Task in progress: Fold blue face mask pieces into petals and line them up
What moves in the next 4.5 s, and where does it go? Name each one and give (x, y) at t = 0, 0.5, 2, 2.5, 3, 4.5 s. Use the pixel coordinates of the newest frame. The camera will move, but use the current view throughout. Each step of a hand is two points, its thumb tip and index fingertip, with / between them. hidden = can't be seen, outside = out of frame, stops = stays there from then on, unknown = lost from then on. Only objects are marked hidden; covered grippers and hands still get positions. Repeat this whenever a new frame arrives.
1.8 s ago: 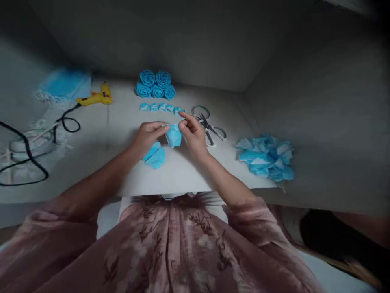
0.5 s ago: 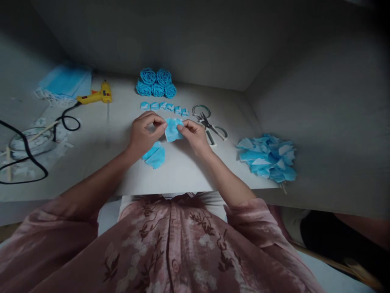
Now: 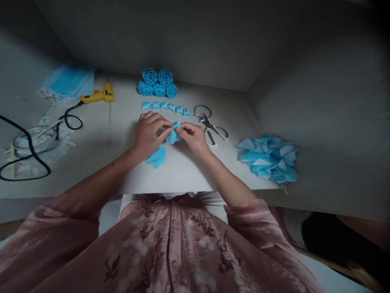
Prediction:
blue and white face mask piece: (174, 133) (175, 130) (185, 120) (184, 121) (183, 121) (174, 117)
left hand: (173, 127)/(171, 130) (161, 118)/(160, 122) unknown
right hand: (174, 128)/(174, 133) (176, 125)/(176, 130) (193, 114)/(192, 118) (190, 115)/(191, 118) (190, 115)/(189, 119) (177, 111)/(175, 96)

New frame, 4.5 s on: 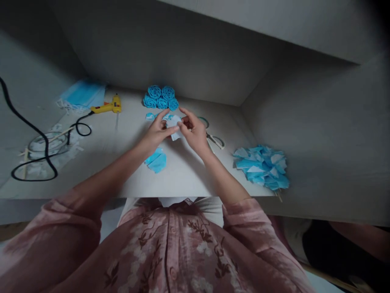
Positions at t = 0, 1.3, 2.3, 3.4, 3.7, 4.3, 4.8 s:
blue and white face mask piece: (174, 127) (175, 135) (174, 135) (172, 128) (175, 128) (175, 125) (176, 123)
left hand: (176, 125)/(170, 109) (171, 131)/(170, 131) (174, 132)/(173, 119) (167, 123)/(163, 131) (166, 116)/(166, 125) (165, 127)/(166, 118) (173, 126)/(172, 128)
right hand: (177, 122)/(176, 109) (176, 127)/(174, 119) (176, 128)/(177, 119) (187, 119)/(182, 120) (179, 124)/(183, 135) (180, 123)/(182, 130) (176, 127)/(178, 128)

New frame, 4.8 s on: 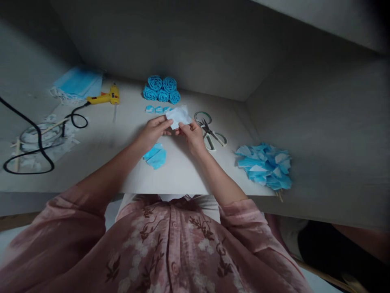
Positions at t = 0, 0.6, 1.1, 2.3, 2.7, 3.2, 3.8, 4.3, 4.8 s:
blue and white face mask piece: (178, 117) (174, 128) (173, 125) (174, 124) (177, 128) (175, 131) (175, 123) (174, 121) (178, 125)
left hand: (175, 120)/(174, 122) (171, 122)/(167, 129) (168, 122)/(170, 120) (168, 119)/(167, 121) (175, 124)/(171, 125) (175, 130)/(174, 129) (171, 121)/(167, 122) (170, 121)/(166, 122) (172, 123)/(169, 126)
right hand: (178, 122)/(180, 123) (180, 122)/(178, 121) (184, 119)/(182, 119) (187, 115)/(181, 109) (180, 121)/(181, 111) (176, 126)/(177, 113) (174, 127)/(176, 113) (178, 122)/(179, 108) (173, 128)/(178, 109)

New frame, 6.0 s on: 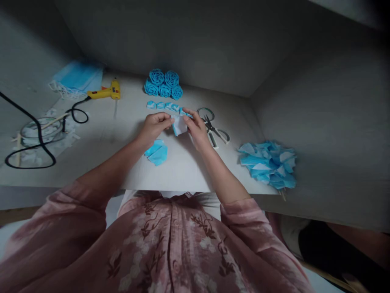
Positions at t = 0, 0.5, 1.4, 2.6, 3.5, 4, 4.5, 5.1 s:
blue and white face mask piece: (179, 125) (179, 124) (178, 126) (176, 126) (179, 125) (177, 122) (175, 123) (176, 115)
right hand: (182, 115)/(180, 112) (172, 127)/(176, 108) (181, 118)/(179, 110) (180, 123)/(176, 122) (181, 120)/(181, 106) (186, 117)/(185, 102) (174, 130)/(169, 117) (175, 124)/(175, 125)

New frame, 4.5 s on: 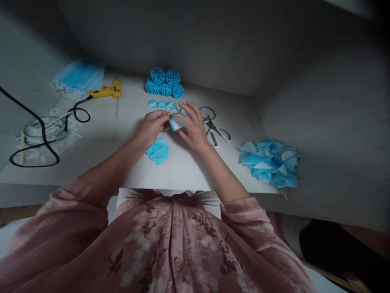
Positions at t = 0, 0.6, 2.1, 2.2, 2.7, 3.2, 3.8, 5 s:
blue and white face mask piece: (176, 122) (177, 114) (177, 113) (176, 116) (178, 120) (179, 115) (177, 119) (176, 110)
left hand: (174, 114)/(171, 118) (174, 114)/(172, 118) (173, 112)/(170, 117) (173, 111)/(168, 115) (177, 117)/(173, 121) (175, 116)/(174, 120) (173, 114)/(171, 117) (171, 106)/(168, 113)
right hand: (175, 129)/(170, 116) (176, 123)/(176, 124) (174, 125)/(175, 118) (172, 131)/(175, 113) (177, 125)/(175, 126) (177, 123)/(177, 123) (174, 132)/(174, 117) (171, 127)/(177, 119)

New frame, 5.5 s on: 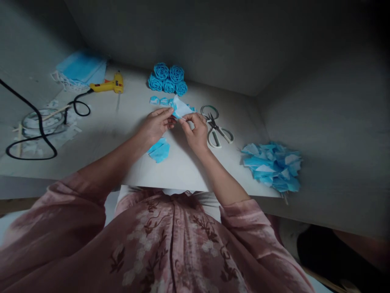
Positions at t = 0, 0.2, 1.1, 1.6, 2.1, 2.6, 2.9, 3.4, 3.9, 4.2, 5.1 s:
blue and white face mask piece: (180, 108) (181, 107) (178, 110) (181, 118) (180, 113) (181, 114) (183, 114) stops
left hand: (176, 106)/(172, 112) (177, 106)/(172, 112) (170, 107)/(170, 109) (178, 113)/(174, 118) (178, 114)/(176, 118) (180, 115)/(177, 119) (182, 116)/(178, 119) (182, 117)/(179, 121) (180, 118)/(175, 123) (182, 110)/(178, 119) (181, 121)/(177, 125)
right hand: (179, 117)/(181, 122) (182, 116)/(183, 122) (185, 121)/(182, 102) (182, 123)/(176, 124) (179, 121)/(180, 121) (182, 117)/(182, 118) (182, 116)/(183, 105) stops

